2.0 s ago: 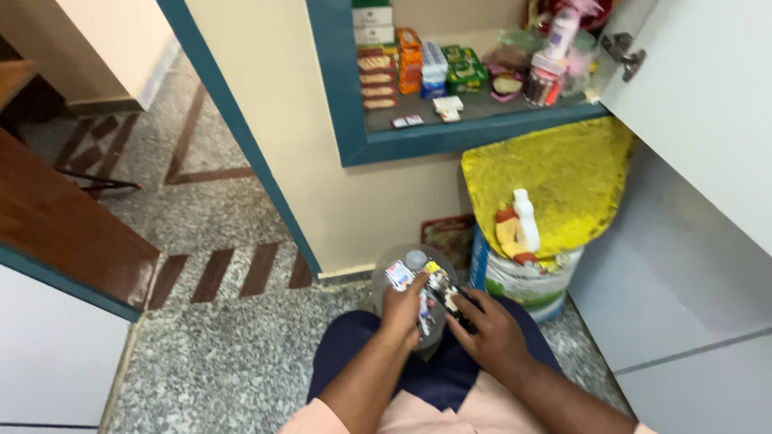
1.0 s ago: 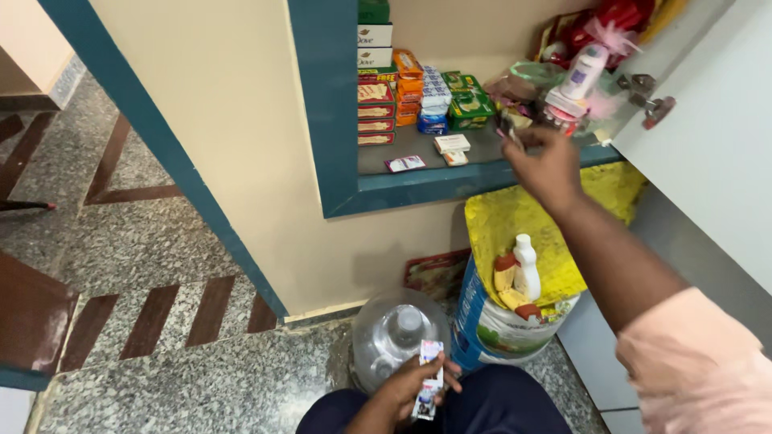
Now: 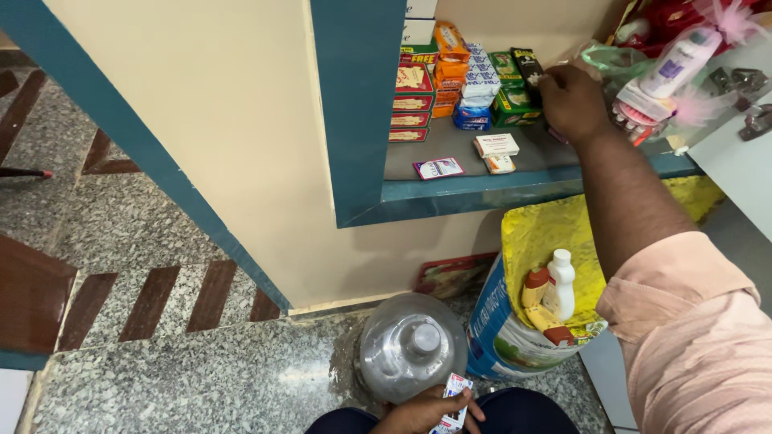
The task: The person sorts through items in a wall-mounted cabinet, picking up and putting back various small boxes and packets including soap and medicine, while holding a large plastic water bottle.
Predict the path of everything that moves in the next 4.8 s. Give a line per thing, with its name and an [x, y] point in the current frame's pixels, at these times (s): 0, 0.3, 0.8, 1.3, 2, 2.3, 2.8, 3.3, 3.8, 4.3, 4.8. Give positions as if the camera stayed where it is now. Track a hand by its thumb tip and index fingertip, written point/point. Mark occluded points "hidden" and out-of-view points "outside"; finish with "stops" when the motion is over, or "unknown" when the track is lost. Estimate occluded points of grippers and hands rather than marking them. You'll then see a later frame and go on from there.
white printed sachet strip: [452, 405] [454, 405] [450, 408] [447, 409] [449, 424] outside outside outside outside outside [570, 166]
left hand: [469, 391]/[476, 418] [471, 392]/[477, 418] [469, 395]/[474, 419] [467, 389]/[473, 408] [423, 368]/[444, 385] [435, 411]/[470, 419] [444, 419]/outside [456, 429]/outside [434, 391]/[466, 403] [407, 376]/[450, 378] [434, 375]/[462, 401]
right hand: [540, 80]/[544, 77] [539, 83]/[548, 75] [537, 85]/[552, 71] [516, 110]/[523, 103] outside/[462, 414] outside outside outside outside outside [569, 140]/[582, 147]

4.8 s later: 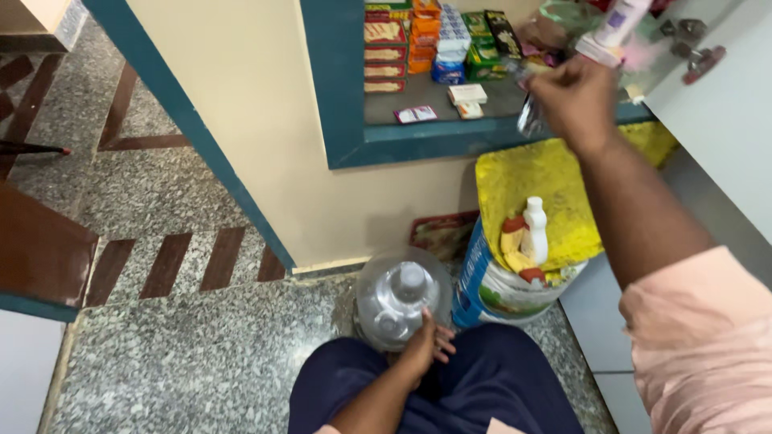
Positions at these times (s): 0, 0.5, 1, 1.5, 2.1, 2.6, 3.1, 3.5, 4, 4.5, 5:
white printed sachet strip: [527, 96] [494, 26] [476, 28] [474, 29] [478, 43] stops
pink and white sachet: [415, 115] [415, 115] [415, 115] [415, 115] [415, 115] [415, 115] [405, 117] [417, 122] [482, 258] [451, 337] [440, 326]
left hand: [424, 312]/[450, 337] [429, 318]/[459, 345] [429, 317]/[459, 343] [429, 316]/[461, 342] [428, 317]/[458, 343] [430, 316]/[460, 342] [427, 313]/[455, 340] [426, 311]/[454, 338] [436, 328]/[439, 333] [439, 328]/[443, 336] [430, 319]/[438, 321]
right hand: [529, 78]/[541, 86] [496, 15]/[514, 10] [481, 27]/[494, 15] [475, 32]/[489, 23] [502, 23]/[498, 13] [422, 144]/[422, 117] [411, 141]/[412, 114] [434, 132]/[426, 124] [484, 268]/[485, 257] [465, 382]/[464, 364] [455, 338]/[449, 337]

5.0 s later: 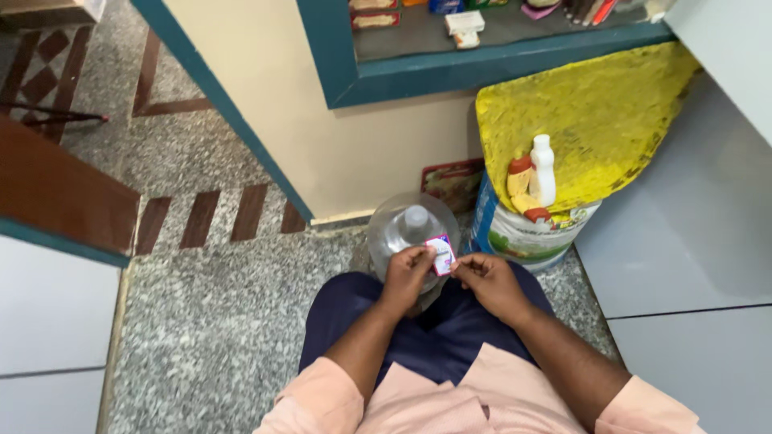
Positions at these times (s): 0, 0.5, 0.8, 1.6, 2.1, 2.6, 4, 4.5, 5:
pink and white sachet: [440, 254] [523, 4] outside outside outside stops
small orange and white soap packet: [467, 40] [467, 40] [467, 40] [467, 40] [467, 40] [462, 42] [457, 290] [448, 287] [439, 272]
white hotel soap box: [464, 22] [464, 22] [464, 22] [464, 22] [464, 22] [455, 29] [451, 280] [434, 293] [403, 265]
left hand: [432, 250]/[441, 253] [440, 272]/[446, 278] [446, 284]/[448, 289] [445, 300]/[448, 289] [449, 295]/[449, 283] [447, 289]/[449, 281] [429, 262]/[444, 271] [431, 287]/[442, 291] [412, 266]/[411, 250]
right hand: [456, 266]/[450, 267] [532, 22]/[529, 21] outside outside outside [448, 39]/[460, 12] [454, 277]/[444, 279] [443, 295]/[435, 291] [442, 290]/[442, 253]

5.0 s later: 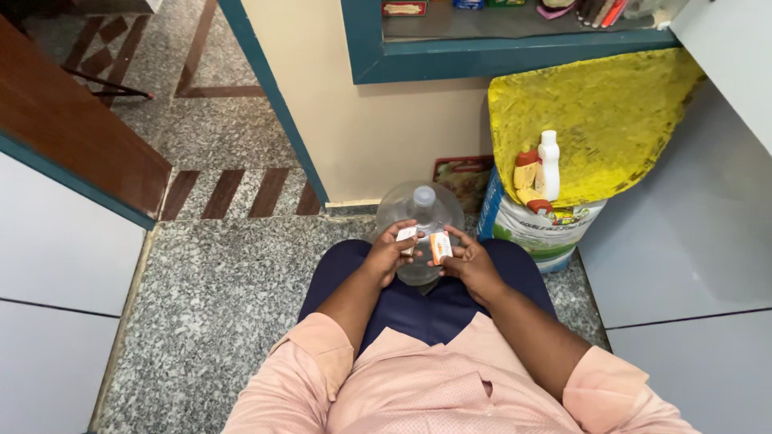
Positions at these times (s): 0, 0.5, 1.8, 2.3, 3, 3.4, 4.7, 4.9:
small orange and white soap packet: [440, 247] [442, 250] [434, 239] [449, 232] [439, 239] stops
white hotel soap box: [407, 239] [417, 242] [416, 247] [415, 240] [420, 253] stops
left hand: [415, 237]/[416, 223] [430, 241]/[433, 237] [424, 227]/[431, 238] [412, 221]/[423, 206] [430, 236]/[436, 228] [422, 230]/[440, 228] stops
right hand: [441, 260]/[445, 227] [432, 254]/[437, 226] [430, 251]/[432, 228] [452, 236]/[452, 223] [442, 249]/[443, 231] stops

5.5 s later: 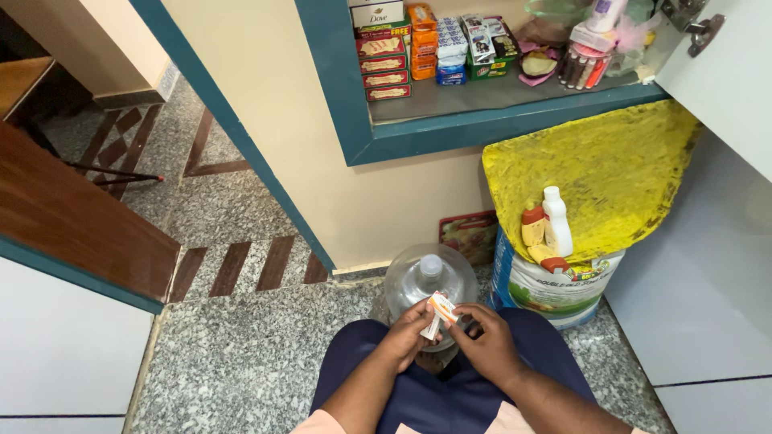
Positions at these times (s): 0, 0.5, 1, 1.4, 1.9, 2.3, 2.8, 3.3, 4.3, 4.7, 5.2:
small orange and white soap packet: [444, 307] [447, 309] [449, 306] [473, 224] [441, 20] [415, 11] [416, 11] [405, 11] hidden hidden hidden
white hotel soap box: [431, 325] [431, 331] [428, 319] [426, 314] [436, 330] [443, 332] [443, 333] [445, 333] [438, 321] [424, 320] [428, 308]
left hand: [431, 305]/[445, 299] [433, 312]/[444, 303] [447, 323]/[443, 298] [444, 317]/[442, 303] [452, 325]/[454, 317] [455, 324]/[461, 320] [454, 323]/[463, 320] [447, 317]/[459, 313] [409, 309]/[428, 313] [414, 308]/[433, 310] [422, 317]/[428, 306]
right hand: [450, 327]/[452, 312] [454, 326]/[463, 298] [457, 322]/[468, 297] [477, 243]/[495, 231] [444, 32]/[456, 32] [418, 23]/[427, 14] [432, 19]/[429, 9] [438, 104]/[444, 98] [439, 339]/[446, 297] [427, 345]/[430, 299] [430, 316]/[428, 304]

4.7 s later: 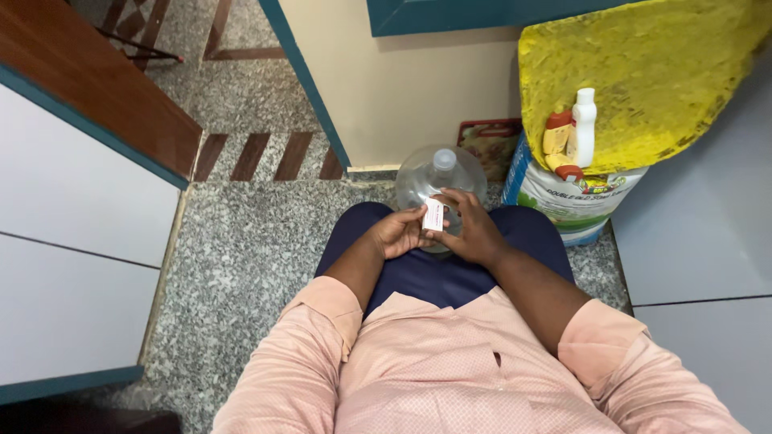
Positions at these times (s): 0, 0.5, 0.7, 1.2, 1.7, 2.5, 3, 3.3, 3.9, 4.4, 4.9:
white hotel soap box: [433, 215] [438, 205] [444, 206] [448, 202] [447, 200] [451, 203] [489, 248] [495, 256] stops
left hand: [424, 204]/[443, 209] [431, 213]/[438, 205] [429, 202]/[441, 199] [440, 209]/[443, 189] [437, 210]/[440, 187] [439, 210]/[446, 187] [460, 267]/[478, 224] [465, 276]/[482, 232] stops
right hand: [432, 235]/[442, 191] [439, 211]/[439, 200] [450, 213]/[446, 200] [450, 211]/[453, 189] [442, 211]/[449, 187] [444, 217]/[456, 196] [479, 269]/[507, 234] [487, 282]/[515, 242] stops

